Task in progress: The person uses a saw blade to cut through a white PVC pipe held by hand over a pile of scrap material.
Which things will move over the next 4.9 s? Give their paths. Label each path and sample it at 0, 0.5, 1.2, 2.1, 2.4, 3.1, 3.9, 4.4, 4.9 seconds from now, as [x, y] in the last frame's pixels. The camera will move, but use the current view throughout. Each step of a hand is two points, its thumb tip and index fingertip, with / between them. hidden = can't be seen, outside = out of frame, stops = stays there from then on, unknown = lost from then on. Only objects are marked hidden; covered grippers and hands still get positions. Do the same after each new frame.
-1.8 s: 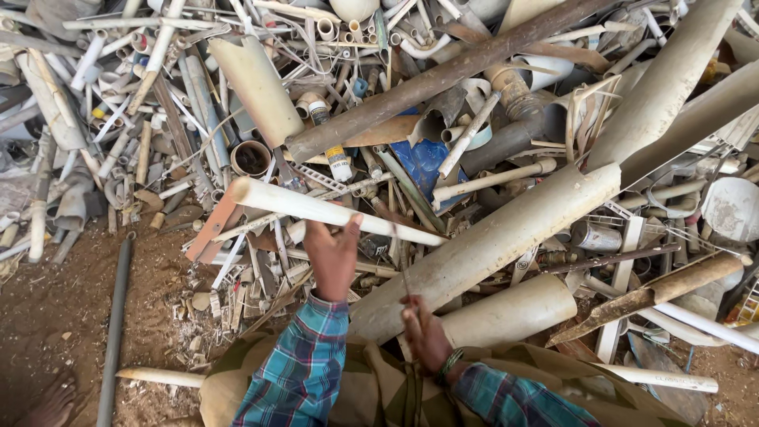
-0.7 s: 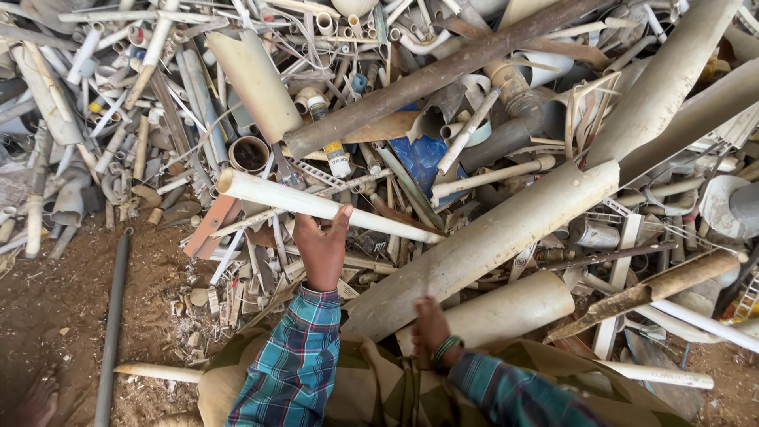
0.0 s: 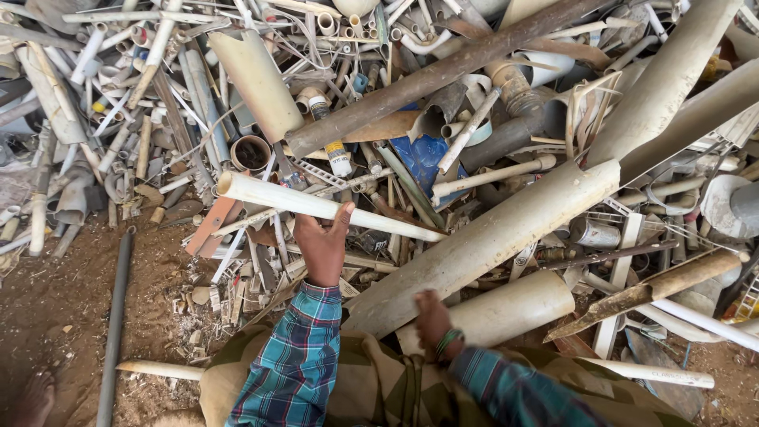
thin rusty saw blade: [427, 268] [423, 267] [420, 254] [403, 262] [397, 264] [399, 265] [407, 265] [426, 261] [388, 253]
left hand: [351, 205]/[324, 201] [354, 208]/[327, 203] [345, 205]/[324, 203] [358, 210]/[339, 206] stops
right hand: [412, 292]/[415, 294] [416, 293]/[416, 294] [415, 287]/[412, 292] [405, 295]/[408, 288] [405, 298]/[404, 294] [408, 297]/[406, 294] [407, 296]/[405, 298] [418, 287]/[412, 294] [395, 303]/[394, 300]

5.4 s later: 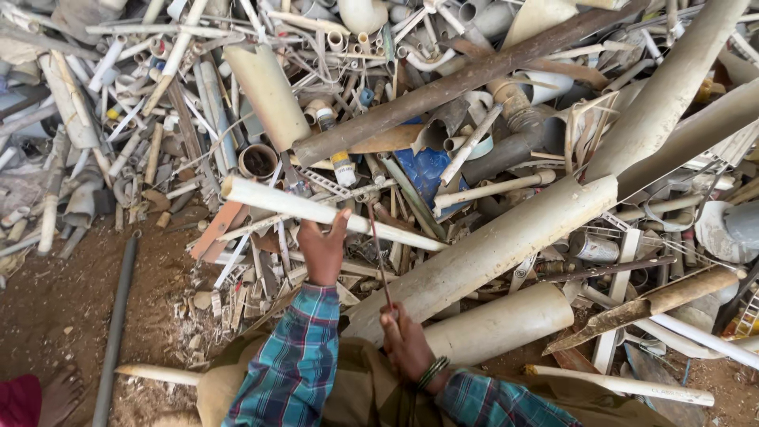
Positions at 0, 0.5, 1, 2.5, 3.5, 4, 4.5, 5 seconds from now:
thin rusty saw blade: [381, 259] [391, 277] [382, 258] [388, 273] [396, 262] [417, 273] [414, 269] [385, 248]
left hand: [346, 212]/[332, 209] [356, 215]/[333, 214] [343, 212]/[331, 212] [357, 214]/[334, 208] [355, 216]/[345, 208] stops
right hand: [388, 312]/[384, 310] [398, 309]/[402, 305] [387, 310]/[383, 308] [393, 308]/[394, 299] [399, 298]/[397, 297] [406, 297]/[401, 299] [410, 295]/[405, 299] [390, 305]/[386, 298]

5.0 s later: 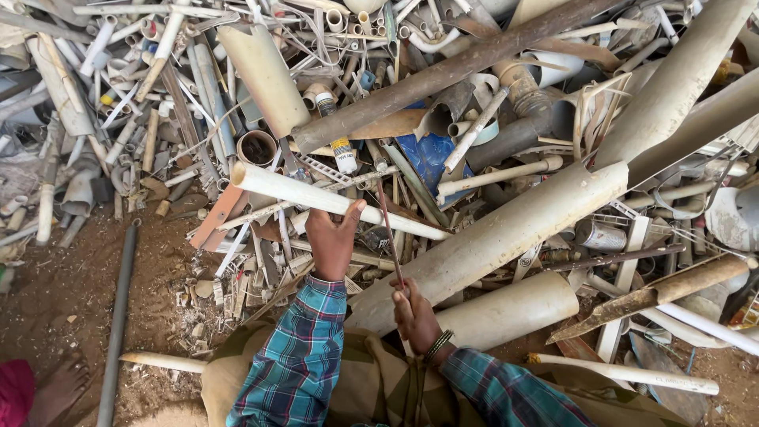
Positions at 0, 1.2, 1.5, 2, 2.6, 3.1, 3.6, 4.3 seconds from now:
white PVC pipe: [334, 204] [358, 214] [351, 210] [352, 210] [361, 214] [353, 213] [348, 210] [345, 208]
thin rusty saw blade: [390, 235] [426, 266] [412, 257] [446, 254] [413, 241] [448, 247] [422, 246] [430, 249]
left hand: [362, 206]/[341, 201] [345, 207]/[336, 193] [340, 205]/[324, 173] [344, 204]/[330, 189] [361, 210]/[343, 185] [353, 207]/[334, 189] [337, 199]/[323, 190] [331, 193]/[324, 187]
right hand: [394, 292]/[390, 285] [421, 302]/[415, 290] [418, 302]/[413, 288] [437, 285]/[431, 284] [419, 289]/[411, 277] [433, 281]/[424, 283] [420, 281]/[412, 275] [425, 281]/[415, 279]

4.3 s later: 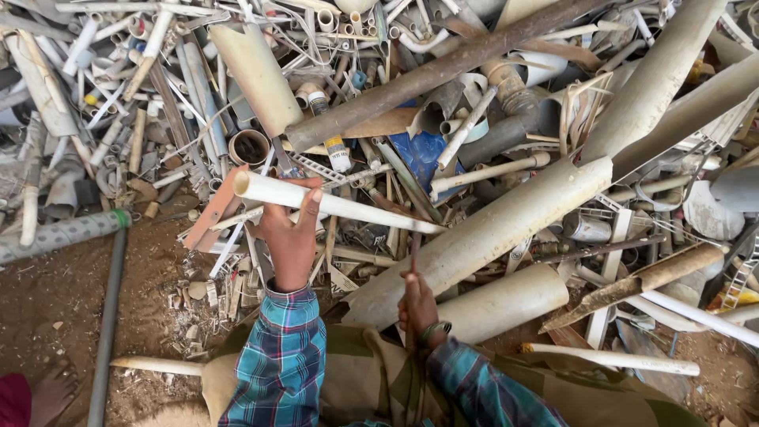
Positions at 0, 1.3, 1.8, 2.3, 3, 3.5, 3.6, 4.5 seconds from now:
white PVC pipe: [332, 205] [330, 208] [330, 206] [318, 197] [318, 199] [315, 199] [319, 203] [311, 199]
thin rusty saw blade: [415, 246] [421, 250] [406, 247] [410, 248] [404, 233] [419, 235] [395, 229] [424, 229]
left hand: [318, 190]/[310, 185] [332, 202]/[314, 193] [336, 201]/[317, 194] [332, 194]/[311, 188] [330, 193]/[310, 187] [330, 192]/[307, 184] [327, 191]/[303, 182] [321, 198]/[318, 186]
right hand: [411, 276]/[401, 276] [414, 277]/[404, 279] [403, 278]/[395, 278] [406, 276]/[398, 275] [398, 275]/[392, 276] [412, 263]/[402, 275] [403, 269]/[395, 274] [416, 262]/[407, 271]

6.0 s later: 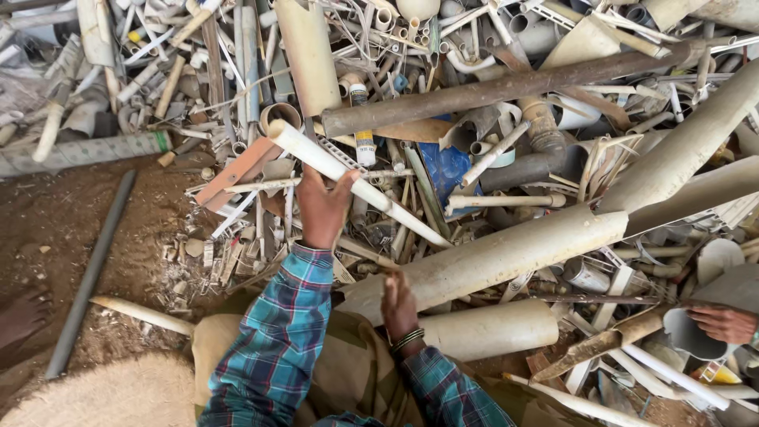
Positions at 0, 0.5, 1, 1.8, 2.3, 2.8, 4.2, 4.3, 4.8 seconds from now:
white PVC pipe: [355, 184] [357, 184] [353, 186] [356, 184] [353, 180] [372, 179] [376, 182] [376, 178] [371, 184]
thin rusty saw blade: [393, 240] [428, 243] [399, 248] [400, 245] [418, 243] [434, 256] [432, 246] [441, 245] [415, 249]
left hand: [357, 172]/[323, 148] [362, 172]/[336, 160] [357, 169]/[331, 160] [362, 172]/[340, 167] [360, 169]/[341, 165] [380, 174]/[368, 154] [384, 171]/[371, 164] [382, 177]/[375, 158] [386, 177]/[368, 171]
right hand: [392, 273]/[385, 273] [415, 277]/[402, 283] [398, 277]/[390, 280] [399, 277]/[392, 278] [411, 273]/[400, 279] [423, 274]/[409, 279] [428, 276]/[415, 280] [432, 278]/[416, 284] [417, 279]/[409, 282]

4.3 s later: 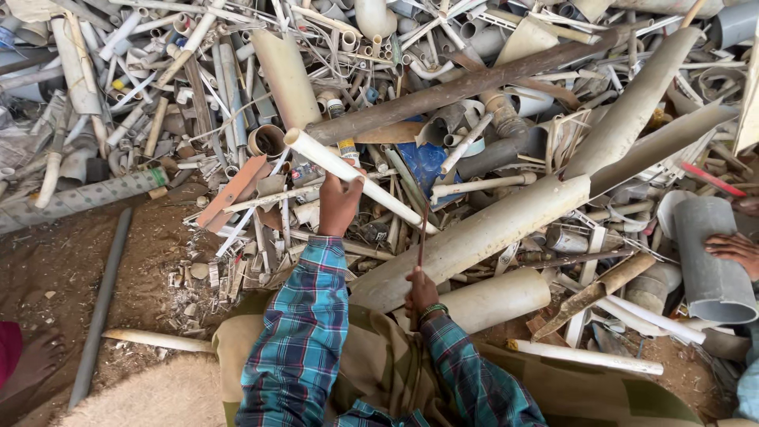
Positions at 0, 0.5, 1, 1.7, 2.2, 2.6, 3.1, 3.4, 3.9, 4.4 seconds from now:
thin rusty saw blade: [422, 237] [400, 244] [400, 249] [397, 231] [420, 243] [416, 258] [414, 250] [425, 249] [416, 252] [392, 232]
left hand: [361, 178]/[352, 164] [364, 178]/[348, 175] [360, 180]/[347, 178] [364, 181]/[350, 176] [365, 184]/[355, 176] [368, 184]/[353, 181] [366, 180]/[349, 175] [367, 180]/[350, 177] [365, 185]/[349, 181] [366, 192]/[360, 183]
right hand: [418, 267]/[405, 277] [405, 270]/[398, 276] [398, 277]/[394, 281] [401, 272]/[399, 275] [417, 265]/[413, 267] [413, 272]/[405, 278] [411, 271]/[399, 281] [419, 275]/[408, 285] [417, 268]/[406, 276] [398, 268]/[390, 269]

